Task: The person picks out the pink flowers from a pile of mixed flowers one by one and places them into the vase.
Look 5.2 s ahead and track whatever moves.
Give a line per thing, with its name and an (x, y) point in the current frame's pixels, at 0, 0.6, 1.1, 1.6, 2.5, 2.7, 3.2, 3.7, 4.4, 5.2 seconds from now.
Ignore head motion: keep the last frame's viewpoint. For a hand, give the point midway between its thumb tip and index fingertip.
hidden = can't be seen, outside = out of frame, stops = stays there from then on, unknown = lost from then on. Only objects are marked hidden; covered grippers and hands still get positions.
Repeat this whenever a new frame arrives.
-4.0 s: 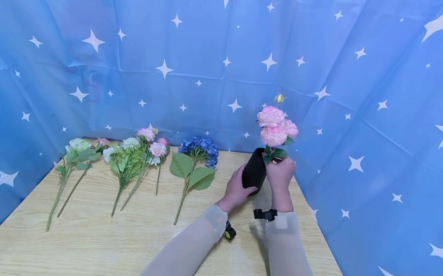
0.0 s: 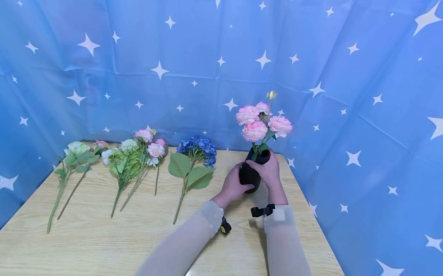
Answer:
left hand: (253, 173) (251, 174) (250, 176) (245, 179) (221, 179) (214, 179) (192, 174) (171, 174) (149, 174) (140, 190)

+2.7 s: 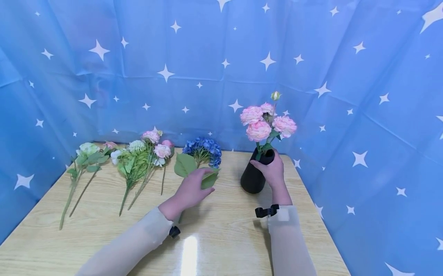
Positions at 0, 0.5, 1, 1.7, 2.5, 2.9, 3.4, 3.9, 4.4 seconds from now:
left hand: (218, 179) (197, 174) (176, 174) (156, 174) (146, 189) (140, 195) (139, 198) (137, 195) (141, 192)

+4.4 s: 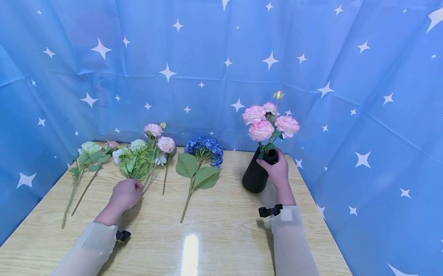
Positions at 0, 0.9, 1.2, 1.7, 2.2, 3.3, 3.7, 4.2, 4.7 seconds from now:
pink peony stem with bud: (155, 155) (156, 150) (162, 149) (172, 143) (187, 142) (201, 148) (211, 153) (218, 156) (220, 156)
left hand: (142, 191) (153, 189) (158, 187) (170, 180) (183, 179) (200, 190) (208, 196) (212, 202) (212, 202)
right hand: (270, 152) (292, 147) (296, 148) (284, 147) (267, 149) (227, 163) (224, 165) (221, 168) (223, 170)

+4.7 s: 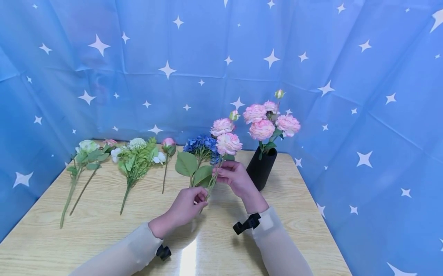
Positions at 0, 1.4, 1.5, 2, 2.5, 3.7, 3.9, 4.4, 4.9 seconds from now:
pink peony stem with bud: (221, 156) (221, 153) (222, 153) (238, 145) (261, 139) (304, 129) (307, 128) (321, 126) (337, 129)
left hand: (213, 202) (213, 201) (213, 201) (213, 200) (219, 193) (247, 175) (251, 173) (260, 171) (260, 173)
right hand: (223, 170) (225, 167) (225, 166) (238, 159) (260, 151) (300, 146) (304, 145) (315, 145) (323, 144)

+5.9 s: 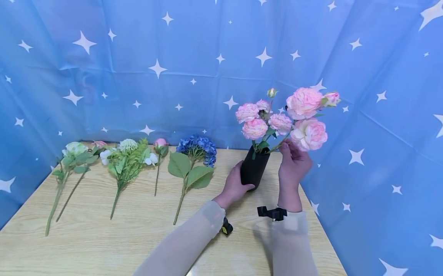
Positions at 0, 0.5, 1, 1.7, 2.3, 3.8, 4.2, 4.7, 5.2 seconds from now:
pink peony stem with bud: (294, 129) (280, 130) (272, 139) stops
right hand: (290, 142) (278, 145) (274, 150) (268, 151) (263, 154) stops

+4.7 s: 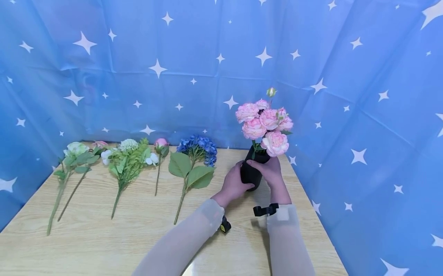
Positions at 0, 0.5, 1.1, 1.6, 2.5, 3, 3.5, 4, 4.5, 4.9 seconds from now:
pink rosebud stem: (161, 158) (161, 158) (161, 158) (161, 158) (161, 158) (161, 158) (160, 159) (165, 158) (163, 153) (171, 150)
left hand: (253, 172) (251, 174) (241, 176) (222, 176) (188, 172) (166, 178) (160, 188) (158, 188) (158, 186) (162, 180)

